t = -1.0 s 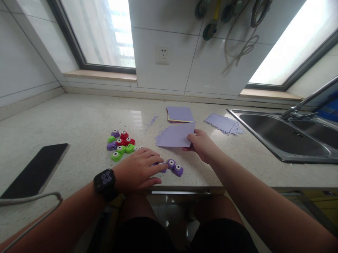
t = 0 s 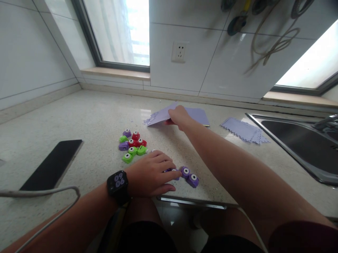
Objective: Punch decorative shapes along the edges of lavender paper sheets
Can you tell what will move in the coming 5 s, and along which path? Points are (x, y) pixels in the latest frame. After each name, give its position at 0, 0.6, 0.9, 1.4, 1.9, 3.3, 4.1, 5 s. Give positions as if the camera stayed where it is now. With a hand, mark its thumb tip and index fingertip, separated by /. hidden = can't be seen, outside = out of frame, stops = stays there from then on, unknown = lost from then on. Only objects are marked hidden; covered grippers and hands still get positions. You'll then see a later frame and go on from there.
lavender paper sheet: (162, 115) (168, 99) (182, 103) (179, 110) (162, 111) (172, 123) (177, 113) (172, 131)
left hand: (175, 188)/(181, 176) (175, 186)/(180, 175) (175, 185)/(180, 175) (175, 183)/(179, 173) (174, 183)/(180, 174) (173, 179)/(181, 170) (175, 180)/(182, 169) (151, 127)/(153, 129)
right hand: (169, 111)/(169, 110) (176, 100)/(175, 99) (189, 101)/(187, 102) (187, 108)/(184, 108) (170, 108)/(168, 108) (178, 121)/(179, 118) (184, 110)/(183, 109) (189, 129)/(187, 128)

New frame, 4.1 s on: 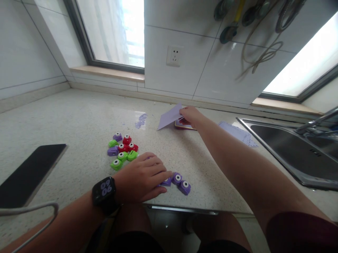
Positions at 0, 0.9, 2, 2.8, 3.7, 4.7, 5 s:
lavender paper sheet: (171, 117) (164, 135) (113, 118) (117, 107) (204, 151) (206, 118) (190, 120)
bunch of purple, green and red craft punches: (132, 155) (132, 155) (132, 155) (132, 155) (132, 155) (167, 171) (178, 168)
left hand: (166, 188)/(173, 176) (142, 132)/(145, 133) (110, 118)/(104, 118) (117, 102)/(109, 103) (123, 156)/(116, 135) (162, 186)/(163, 154) (177, 182)/(176, 151)
right hand: (177, 114)/(177, 112) (182, 134)/(179, 132) (184, 133)/(181, 132) (186, 132)/(183, 131) (216, 148)/(215, 147) (227, 115)/(221, 113) (201, 121)/(200, 117)

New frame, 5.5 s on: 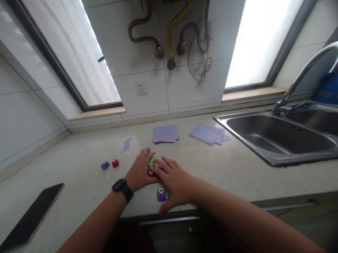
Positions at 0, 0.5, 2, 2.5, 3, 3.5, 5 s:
bunch of purple, green and red craft punches: (154, 169) (162, 156) (162, 153) stops
left hand: (160, 179)/(156, 154) (161, 161)/(161, 149) (161, 164)/(158, 149) (159, 164)/(155, 154) (159, 163)/(155, 155) (155, 168)/(153, 151) (159, 155)/(160, 145)
right hand: (158, 212)/(150, 164) (164, 166)/(165, 152) (168, 169)/(164, 145) (171, 164)/(168, 145) (170, 163)/(168, 146) (176, 165)/(170, 146) (167, 153)/(164, 145)

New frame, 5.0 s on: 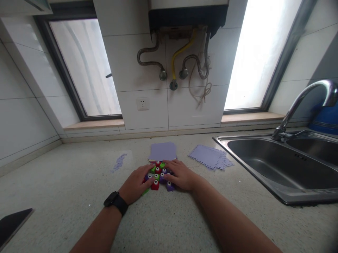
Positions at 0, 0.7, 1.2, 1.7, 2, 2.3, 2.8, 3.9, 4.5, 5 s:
lavender paper sheet: (163, 151) (163, 151) (163, 151) (163, 151) (163, 151) (163, 151) (164, 149) (158, 151) (153, 169) (150, 167)
bunch of purple, green and red craft punches: (158, 176) (159, 176) (159, 176) (159, 176) (159, 176) (160, 177) (166, 167) stops
left hand: (154, 179)/(156, 166) (153, 178)/(154, 168) (147, 174)/(154, 168) (149, 172)/(152, 170) (150, 191)/(149, 169) (153, 189)/(153, 170) (168, 193)/(174, 176) (126, 152)/(149, 163) (143, 173)/(147, 173) (143, 174)/(145, 170)
right hand: (163, 177)/(161, 167) (165, 173)/(165, 164) (169, 169)/(168, 169) (172, 164)/(172, 166) (174, 163)/(173, 164) (171, 167)/(169, 167) (176, 156)/(171, 152) (179, 158)/(173, 161) (170, 177)/(174, 188) (180, 162)/(179, 161)

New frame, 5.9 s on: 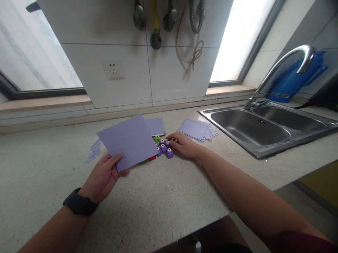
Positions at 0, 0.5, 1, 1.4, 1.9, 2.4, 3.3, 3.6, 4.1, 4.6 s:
lavender paper sheet: (129, 142) (130, 143) (134, 146) (138, 150) (143, 153) (143, 154) (141, 155) (141, 155) (142, 157) (143, 172)
purple craft punch: (168, 143) (168, 143) (168, 143) (172, 141) (173, 131) (173, 130) (172, 133) (171, 135) (171, 136) (168, 144)
left hand: (126, 155)/(125, 146) (127, 155)/(127, 145) (129, 156)/(129, 150) (132, 158)/(133, 154) (134, 159)/(136, 159) (133, 159)/(136, 159) (134, 161)/(135, 161) (134, 162)/(134, 161) (135, 164)/(135, 163) (134, 171)/(138, 167)
right hand: (170, 143)/(166, 141) (168, 143)/(162, 138) (167, 136)/(165, 141) (171, 140)/(169, 140) (174, 128)/(172, 130) (176, 127)/(178, 129) (174, 134)/(175, 130) (173, 137)/(175, 132) (172, 137)/(173, 132) (167, 144)/(165, 139)

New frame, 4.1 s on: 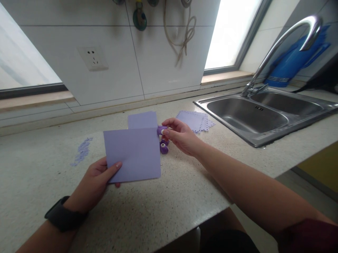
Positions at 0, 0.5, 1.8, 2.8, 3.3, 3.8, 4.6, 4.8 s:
lavender paper sheet: (133, 155) (135, 171) (136, 184) stops
purple craft punch: (162, 131) (159, 139) (154, 148) stops
left hand: (124, 163)/(126, 161) (124, 172)/(129, 166) (128, 170)/(131, 172) (128, 168)/(131, 169) (128, 168)/(131, 164) (128, 168)/(130, 169) (128, 168)/(129, 172) (129, 167)/(129, 173)
right hand: (162, 131)/(164, 126) (158, 140)/(156, 135) (152, 149)/(151, 145) stops

